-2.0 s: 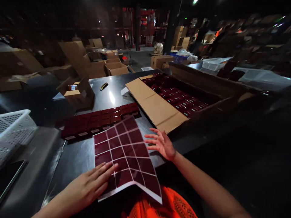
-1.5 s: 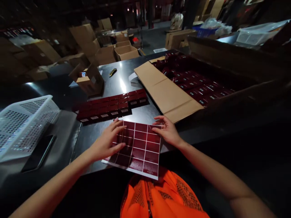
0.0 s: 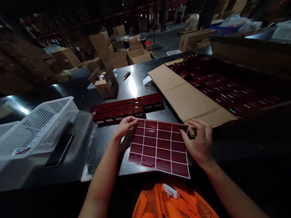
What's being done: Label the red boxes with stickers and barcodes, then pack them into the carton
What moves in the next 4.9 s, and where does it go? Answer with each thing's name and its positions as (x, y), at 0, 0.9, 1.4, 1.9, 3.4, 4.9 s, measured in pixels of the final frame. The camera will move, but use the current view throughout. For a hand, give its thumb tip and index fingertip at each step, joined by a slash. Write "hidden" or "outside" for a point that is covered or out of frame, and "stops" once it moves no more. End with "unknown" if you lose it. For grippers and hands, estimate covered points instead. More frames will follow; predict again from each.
sheet of dark red stickers: (158, 148) (151, 137) (153, 141) (154, 146) (149, 149) (149, 149)
dark red sticker: (140, 124) (132, 120) (136, 122) (135, 127) (211, 40) (171, 91)
left hand: (138, 121)/(135, 123) (130, 120)/(128, 122) (133, 121)/(131, 123) (135, 123)/(130, 126) (142, 125)/(142, 127) (106, 122)/(89, 114)
right hand: (182, 129)/(187, 122) (136, 123)/(135, 116) (139, 124)/(139, 121) (139, 132)/(138, 134) (194, 67)/(207, 49) (151, 124)/(169, 98)

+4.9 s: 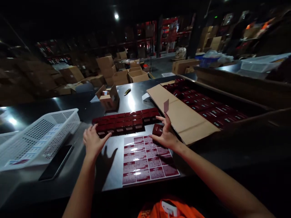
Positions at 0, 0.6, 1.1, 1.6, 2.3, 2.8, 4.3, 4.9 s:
small glossy red box: (158, 130) (158, 129) (143, 132) (144, 140) (143, 138) (143, 139) (135, 132) (128, 129)
dark red sticker: (166, 106) (164, 113) (146, 110) (148, 116) (152, 125) (143, 137) (134, 132) hidden
left hand: (109, 132)/(94, 124) (147, 136)/(142, 125) (142, 142)/(138, 125) (148, 146)/(144, 130) (145, 141)/(142, 132) (143, 140)/(142, 132) (139, 135)/(133, 130) (128, 127)/(128, 129)
right hand: (150, 134)/(165, 112) (156, 136)/(164, 112) (146, 131)/(150, 114) (148, 137)/(148, 120) (155, 124)/(158, 122) (147, 132)/(148, 133) (157, 124)/(162, 116) (148, 133)/(146, 127)

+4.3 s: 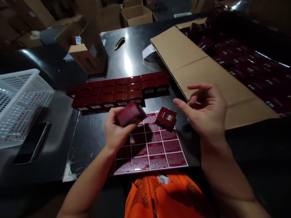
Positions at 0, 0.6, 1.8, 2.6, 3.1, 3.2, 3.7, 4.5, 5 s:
small glossy red box: (130, 114) (120, 106) hidden (122, 110) (120, 103) (130, 113) (145, 118) (148, 121) (147, 120)
dark red sticker: hidden (135, 120) (135, 117) (136, 117) (150, 103) (164, 83) (140, 98) (148, 122) (147, 122)
left hand: (137, 119)/(127, 111) (119, 104)/(120, 106) unknown
right hand: (170, 103)/(182, 87) (150, 113)/(148, 104) (139, 121)/(138, 119) (140, 120)/(138, 118) (151, 111)/(155, 98) (151, 120)/(169, 81) (148, 128)/(153, 105) (153, 117)/(158, 117) (153, 116)/(157, 117)

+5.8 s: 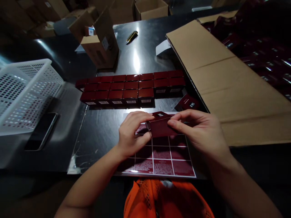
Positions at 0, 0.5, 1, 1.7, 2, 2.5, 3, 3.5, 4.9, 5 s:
small glossy red box: (160, 124) (160, 124) (157, 122) (163, 98) (162, 95) stops
dark red sticker: (161, 128) (160, 128) (152, 120) hidden hidden hidden hidden hidden hidden hidden
dark red sticker: (159, 120) (159, 120) (159, 120) (159, 120) (159, 120) (155, 119) (153, 119) (151, 120) (204, 69) (219, 62)
left hand: (151, 129)/(155, 119) (151, 129)/(155, 119) (157, 131)/(148, 113) (155, 127)/(154, 115) (145, 119)/(145, 112) (150, 120)/(149, 117) (144, 119)/(144, 120) (144, 118)/(143, 120) (147, 120)/(149, 116) (148, 120)/(148, 115)
right hand: (168, 121)/(171, 122) (166, 119)/(170, 119) (160, 136)/(161, 106) (165, 101)/(162, 93) (170, 104)/(170, 96) (159, 121)/(157, 113) (159, 118)/(157, 112) (155, 118)/(156, 117) (184, 109)/(210, 75) (183, 110)/(229, 70)

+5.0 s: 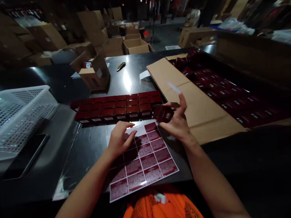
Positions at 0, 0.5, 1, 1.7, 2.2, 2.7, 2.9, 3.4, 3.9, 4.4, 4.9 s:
small glossy red box: (163, 113) (143, 128) (139, 128) (143, 129) (134, 130) (142, 132) (143, 134) stops
dark red sticker: (174, 88) (156, 107) (148, 113) (158, 99) (157, 105) (141, 133) stops
left hand: (135, 131)/(134, 126) (140, 136)/(136, 123) (138, 135)/(134, 123) (125, 136)/(132, 117) (138, 137)/(132, 124) (139, 137)/(138, 127) (140, 137)/(140, 128) stops
right hand: (161, 120)/(179, 93) (145, 130)/(160, 111) (151, 123)/(157, 113) (145, 137)/(162, 102) (152, 123)/(163, 105) (148, 128)/(149, 127) (145, 129)/(147, 130) (145, 129)/(146, 129) stops

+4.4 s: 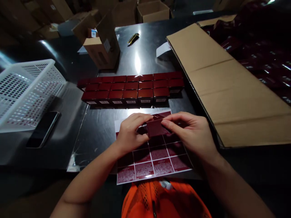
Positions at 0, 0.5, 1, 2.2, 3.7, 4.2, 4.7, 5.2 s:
small glossy red box: (156, 126) (157, 127) (134, 108) (142, 114) (143, 116) (143, 115) (148, 120) (153, 124)
dark red sticker: (157, 128) (156, 128) (128, 101) (139, 110) (141, 111) (142, 111) (147, 116) hidden
dark red sticker: hidden hidden hidden (163, 118) (163, 117) (162, 117) (173, 92) (177, 92)
left hand: (152, 129)/(154, 119) (152, 130)/(155, 120) (129, 116)/(130, 103) (137, 121)/(138, 110) (139, 121)/(140, 111) (139, 120)/(140, 111) (148, 124)/(145, 110) (156, 132)/(154, 114)
right hand: (162, 119)/(163, 120) (163, 120)/(164, 118) (157, 126)/(156, 115) (169, 117)/(166, 116) (169, 116)/(164, 116) (170, 116)/(164, 115) (166, 127)/(174, 96) (161, 131)/(179, 98)

